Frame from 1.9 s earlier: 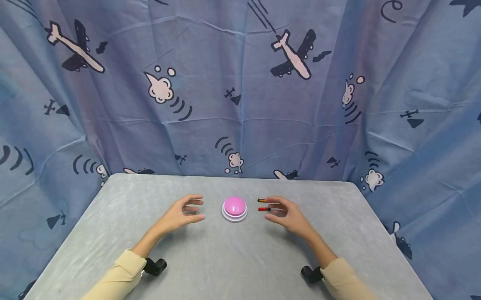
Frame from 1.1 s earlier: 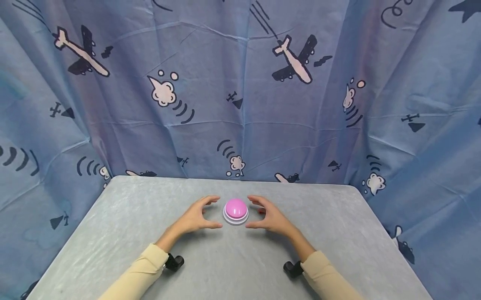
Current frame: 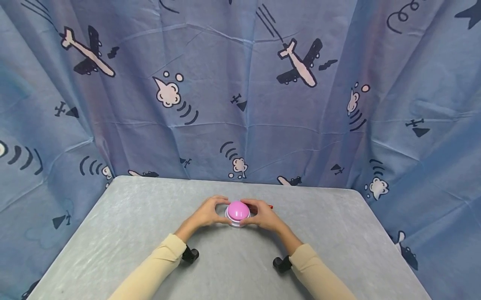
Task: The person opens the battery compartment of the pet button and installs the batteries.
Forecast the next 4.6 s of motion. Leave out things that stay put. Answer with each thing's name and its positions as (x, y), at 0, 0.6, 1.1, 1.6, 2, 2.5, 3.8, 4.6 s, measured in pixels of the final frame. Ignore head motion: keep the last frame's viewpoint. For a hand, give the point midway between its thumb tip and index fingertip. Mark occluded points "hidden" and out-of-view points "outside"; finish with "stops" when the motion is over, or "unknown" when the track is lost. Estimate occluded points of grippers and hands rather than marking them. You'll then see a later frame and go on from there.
left hand: (240, 211) (243, 211) (247, 214) (252, 215) (250, 216) stops
right hand: (248, 211) (249, 211) (254, 214) (257, 217) (257, 217) (255, 218) (255, 221) (254, 221)

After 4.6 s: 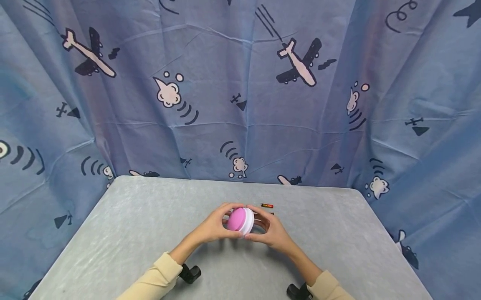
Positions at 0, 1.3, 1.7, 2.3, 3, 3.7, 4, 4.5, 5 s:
left hand: (252, 219) (252, 218) (253, 220) (252, 222) (248, 222) (244, 225) (247, 224) stops

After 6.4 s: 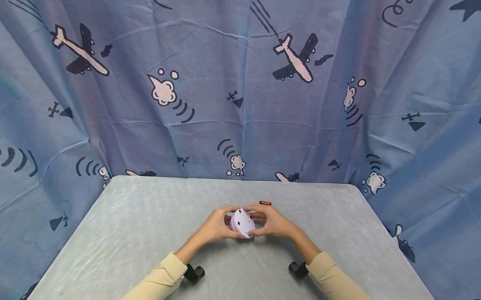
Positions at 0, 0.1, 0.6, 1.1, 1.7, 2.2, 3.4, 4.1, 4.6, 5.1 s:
white battery cover: (246, 227) (246, 228) (247, 227) (247, 228) (248, 227) (247, 225) (243, 225) (243, 225) (246, 222) (264, 217)
right hand: (254, 221) (254, 220) (254, 220) (253, 220) (254, 221) (254, 221) (253, 225) (257, 224) (260, 221) (274, 219)

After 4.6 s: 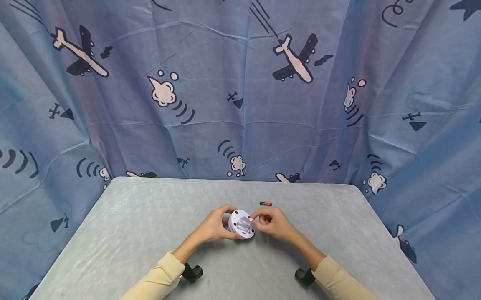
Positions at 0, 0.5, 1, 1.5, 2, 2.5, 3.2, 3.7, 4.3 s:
white battery cover: (247, 223) (265, 218) (280, 225) (282, 236) (281, 240) stops
right hand: (260, 222) (275, 220) (290, 227) (293, 238) (290, 229) (286, 213) (282, 200) (276, 202) (274, 204)

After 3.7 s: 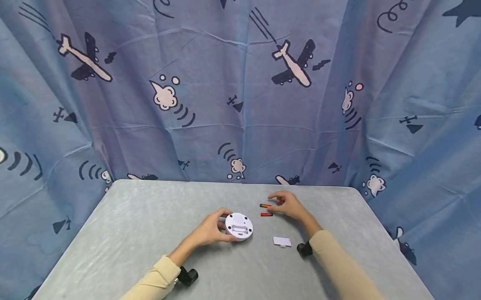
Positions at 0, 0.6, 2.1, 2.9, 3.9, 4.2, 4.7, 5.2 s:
red and black battery: (265, 205) (266, 205) (256, 216) (245, 225) (242, 229) stops
right hand: (276, 204) (273, 206) (264, 217) (253, 227) (251, 229) (256, 222) (254, 219) (252, 221)

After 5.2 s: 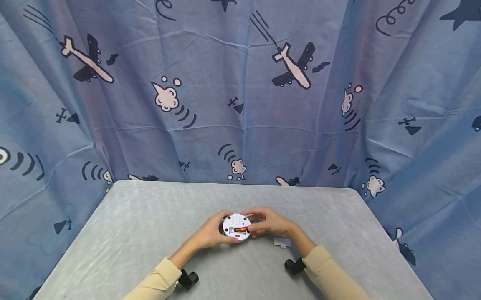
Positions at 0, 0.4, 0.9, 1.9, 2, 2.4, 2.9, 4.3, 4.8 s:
right hand: (252, 221) (251, 223) (250, 224) (272, 213) (276, 213) (281, 214) (282, 215) (275, 216) (270, 214)

